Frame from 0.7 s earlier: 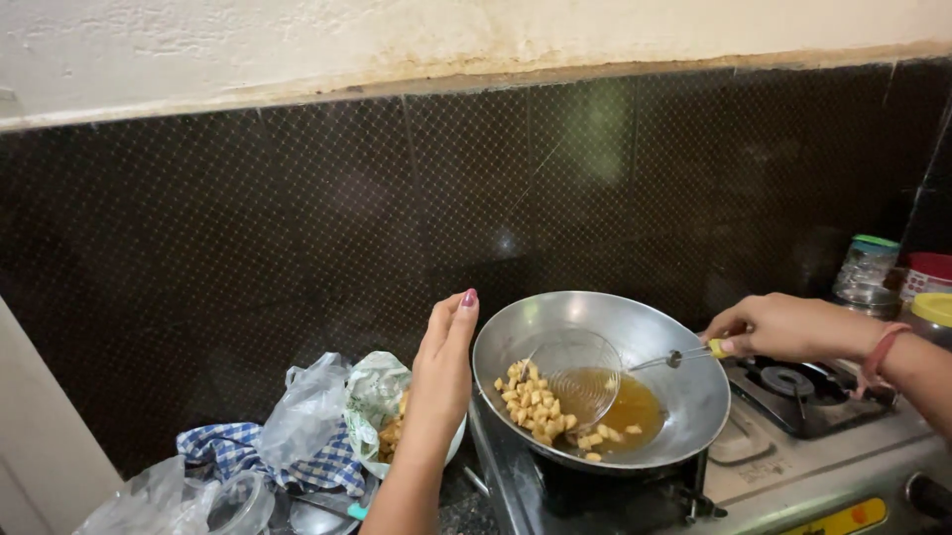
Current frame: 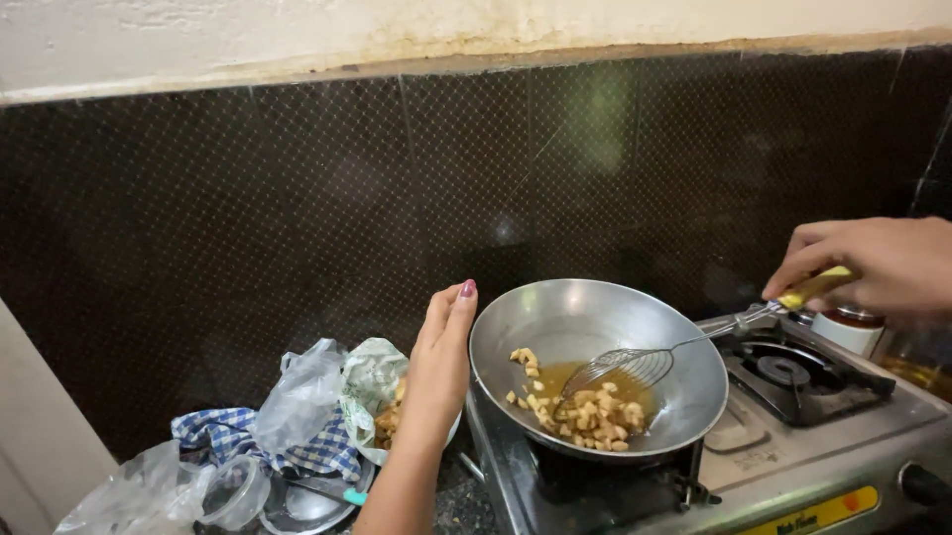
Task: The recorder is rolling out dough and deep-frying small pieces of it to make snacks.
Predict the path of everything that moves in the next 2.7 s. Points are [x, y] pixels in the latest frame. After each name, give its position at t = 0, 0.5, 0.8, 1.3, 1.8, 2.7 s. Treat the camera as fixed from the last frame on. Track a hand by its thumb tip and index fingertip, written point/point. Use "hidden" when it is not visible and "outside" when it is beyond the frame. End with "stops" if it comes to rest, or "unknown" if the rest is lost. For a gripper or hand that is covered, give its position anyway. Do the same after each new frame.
wire skimmer with yellow handle: [693, 340] [720, 345] [747, 346] [667, 334] [627, 291] [686, 337]
right hand: [810, 308]/[774, 298] [861, 312]/[803, 300] [912, 312]/[852, 290] [783, 307]/[739, 294] [711, 296]/[675, 273] [815, 297]/[759, 301]

